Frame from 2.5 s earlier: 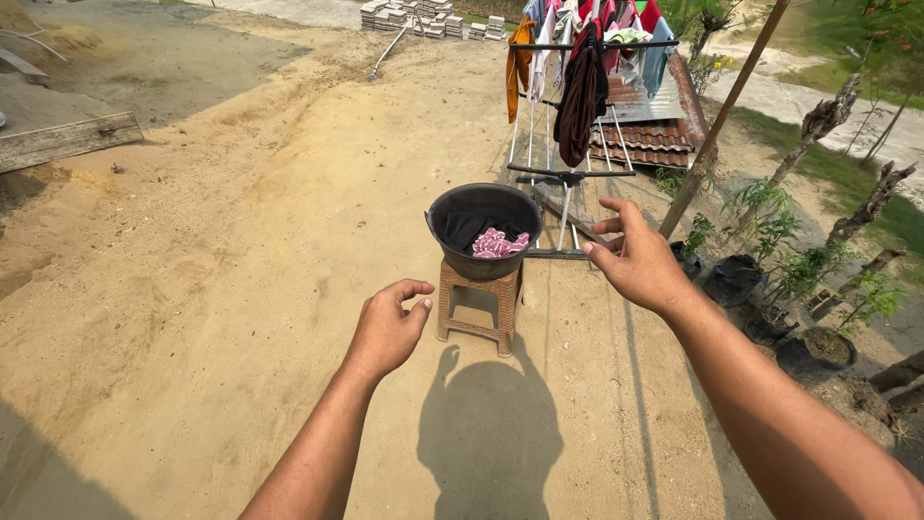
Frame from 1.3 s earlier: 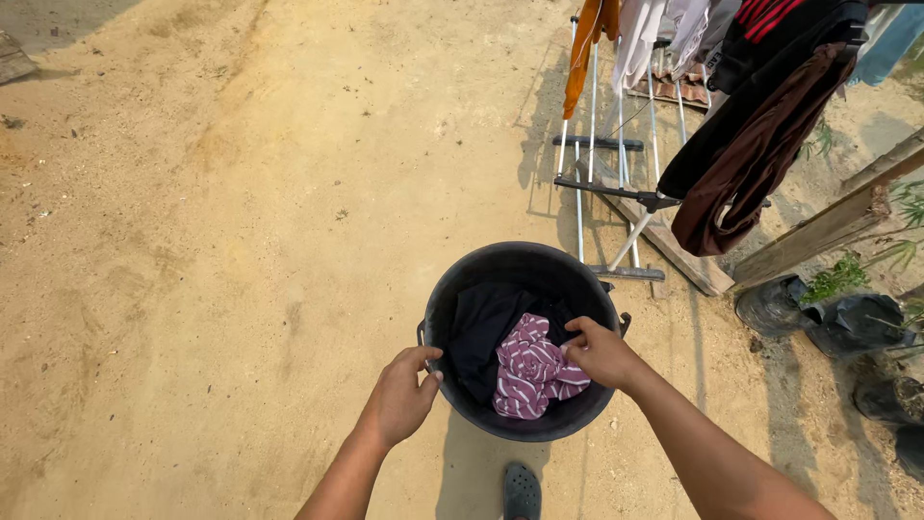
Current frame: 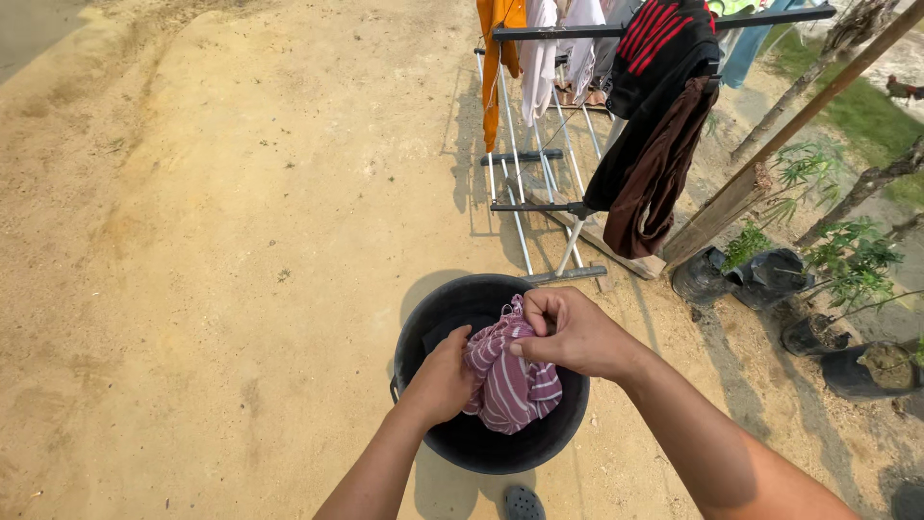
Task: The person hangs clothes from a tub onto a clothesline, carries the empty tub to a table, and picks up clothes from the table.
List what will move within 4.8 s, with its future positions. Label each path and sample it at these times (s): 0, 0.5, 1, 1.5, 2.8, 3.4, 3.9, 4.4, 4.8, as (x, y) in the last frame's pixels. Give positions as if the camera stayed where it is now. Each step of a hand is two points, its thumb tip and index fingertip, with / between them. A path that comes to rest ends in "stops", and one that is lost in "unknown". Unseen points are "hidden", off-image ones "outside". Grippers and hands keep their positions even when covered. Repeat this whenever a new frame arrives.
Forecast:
pink and white striped shirt: (511, 376) (706, 355) outside hidden hidden hidden hidden hidden hidden
left hand: (475, 364)/(465, 324) (581, 294)/(591, 286) outside unknown
right hand: (513, 345)/(556, 331) outside outside outside unknown

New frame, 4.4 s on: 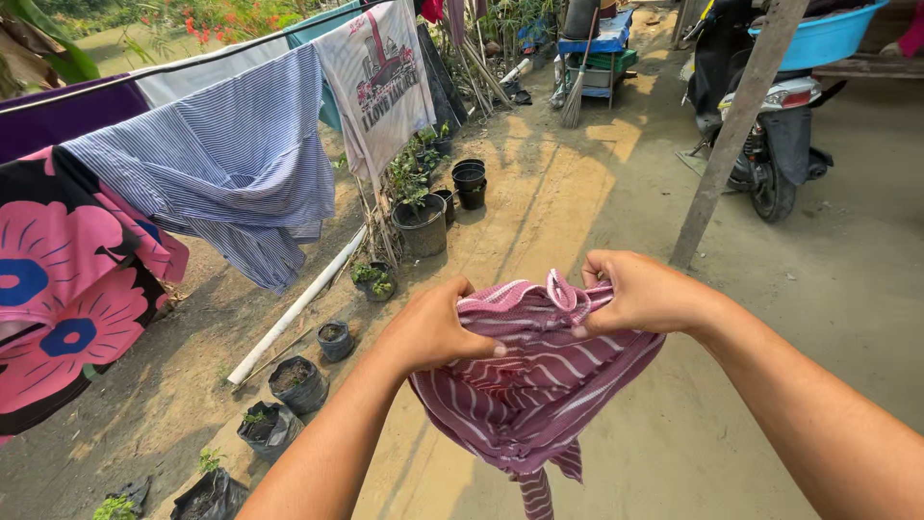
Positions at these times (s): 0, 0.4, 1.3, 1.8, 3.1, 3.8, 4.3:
pink and white striped shirt: (531, 376) (561, 287) (610, 162) (561, 149) (563, 112) (553, 124) (557, 118)
left hand: (488, 340)/(470, 316) (525, 229)/(539, 230) (581, 142)/(572, 140) (556, 109)/(552, 119) (553, 99)/(551, 95) (539, 125)/(524, 118) (548, 95)/(546, 98)
right hand: (584, 332)/(603, 297) (606, 216)/(594, 225) (636, 123)/(626, 110) (573, 126)/(576, 120) (543, 100)/(533, 101) (538, 99)/(524, 102) (540, 100)/(523, 103)

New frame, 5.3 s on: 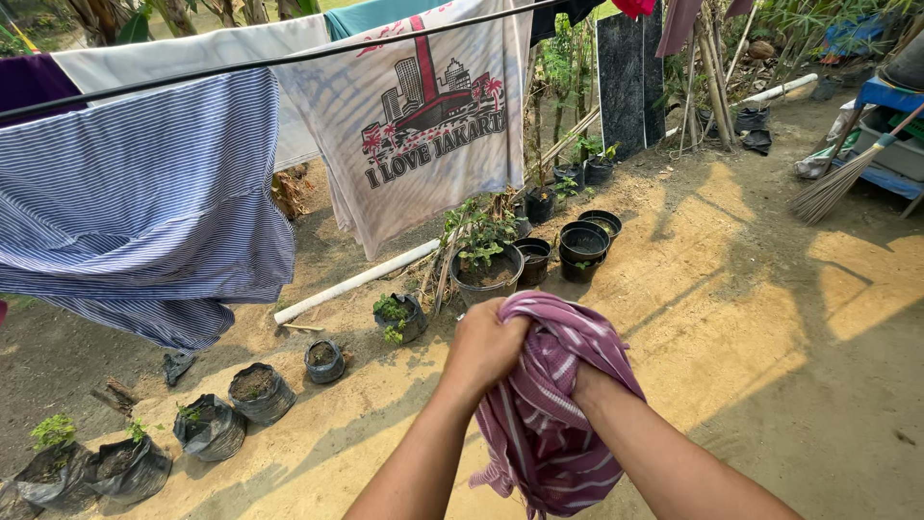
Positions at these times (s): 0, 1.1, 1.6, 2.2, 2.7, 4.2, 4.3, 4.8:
pink and white striped shirt: (556, 393) (496, 364) (549, 353) (598, 352) (562, 343) (555, 385) (556, 394) (531, 397)
left hand: (519, 319)/(524, 329) (500, 332)/(480, 320) (494, 368)/(449, 353) (499, 344)/(492, 351) (465, 318)/(481, 320) (537, 359)/(544, 345) (536, 356)/(541, 350) (534, 374)/(535, 346)
right hand: (559, 314)/(525, 296) (524, 310)/(509, 316) (554, 236)/(532, 245) (692, 237)/(659, 237) (655, 295)/(647, 290) (533, 364)/(532, 345) (537, 351)/(540, 341) (537, 329)/(517, 329)

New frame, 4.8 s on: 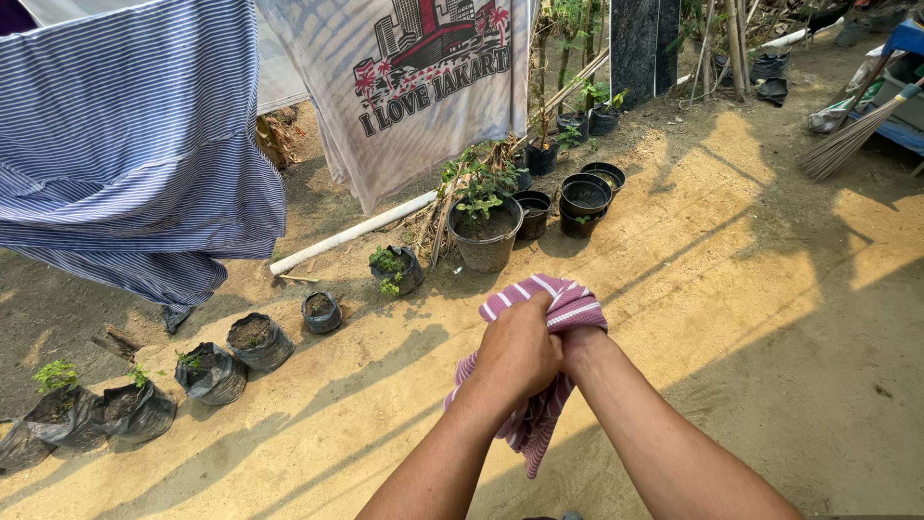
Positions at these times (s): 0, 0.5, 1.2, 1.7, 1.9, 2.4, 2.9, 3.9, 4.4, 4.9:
pink and white striped shirt: (537, 361) (555, 342) (547, 380) (550, 354) (544, 357) (560, 353) (603, 354) (631, 361) (635, 353) (615, 348)
left hand: (542, 340)/(544, 310) (535, 333)/(545, 320) (523, 332)/(536, 311) (518, 333)/(520, 326) (509, 329)/(523, 307) (543, 335)/(546, 307) (603, 381)/(617, 337) (643, 419)/(655, 390) (647, 402)/(644, 382) (634, 386)/(626, 363)
right hand: (544, 290)/(523, 290) (530, 319)/(535, 313) (540, 304)/(539, 316) (534, 294)/(534, 296) (522, 314)/(517, 311) (541, 307)/(530, 310) (613, 313)/(587, 307) (601, 298)/(583, 291) (584, 298)/(578, 285) (567, 300)/(549, 287)

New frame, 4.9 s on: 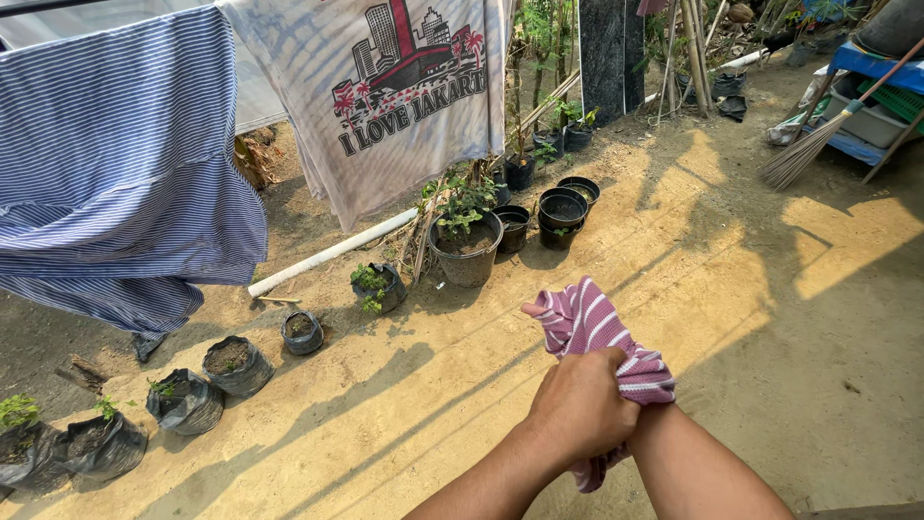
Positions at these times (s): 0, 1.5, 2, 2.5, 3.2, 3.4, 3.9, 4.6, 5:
pink and white striped shirt: (603, 361) (327, 369) (351, 398) (366, 388) (415, 380) (419, 384) (438, 382) (436, 390) (458, 407)
left hand: (624, 399)/(615, 376) (289, 285)/(301, 288) (316, 306)/(329, 307) (349, 317)/(357, 323) (415, 286)/(421, 332) (376, 310)/(364, 340) (356, 371)/(363, 364) (362, 389)/(353, 388) (346, 407)/(332, 394)
right hand: (554, 316)/(535, 304) (601, 312)/(608, 271) (596, 304)/(605, 262) (597, 305)/(607, 262) (459, 355)/(440, 339) (474, 331)/(465, 334) (520, 365)/(516, 350) (540, 356)/(510, 353) (550, 385)/(517, 370)

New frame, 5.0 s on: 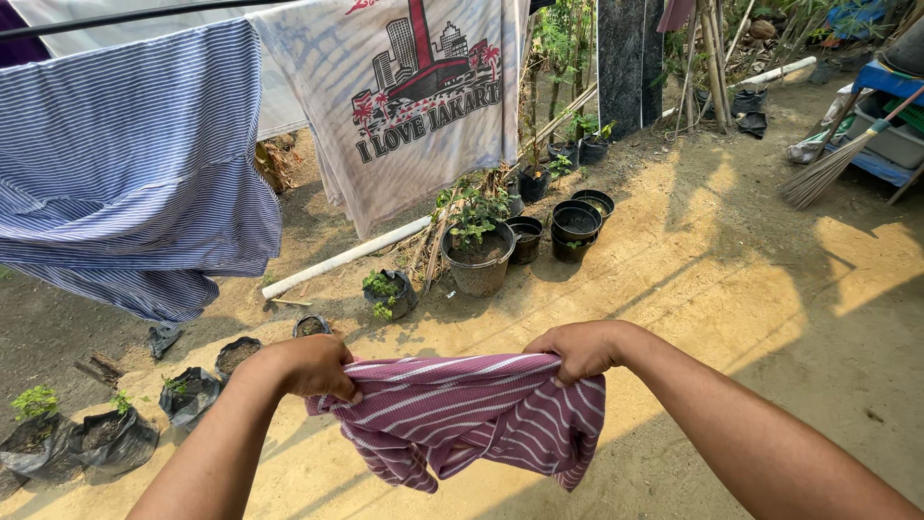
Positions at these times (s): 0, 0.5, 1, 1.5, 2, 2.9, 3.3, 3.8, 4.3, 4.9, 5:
pink and white striped shirt: (465, 407) (458, 358) (457, 323) (481, 380) (502, 252) (509, 188) (499, 129) (556, 108) (581, 100) (584, 49) (586, 42)
left hand: (357, 402)/(344, 389) (297, 343)/(299, 332) (326, 348)/(325, 338) (345, 350)/(329, 347) (352, 246)/(338, 246) (314, 141)/(292, 120) (351, 129)/(321, 91) (431, 118)/(415, 111) (448, 107)/(457, 117) (470, 44)/(480, 39) (476, 30)/(485, 35)
right hand: (556, 389)/(524, 373) (560, 347)/(567, 320) (592, 268)/(589, 268) (625, 292)/(607, 294) (660, 210)/(669, 204) (659, 82)/(664, 53) (622, 58)/(626, 55) (645, 16)/(647, 1) outside/(656, 1) outside outside

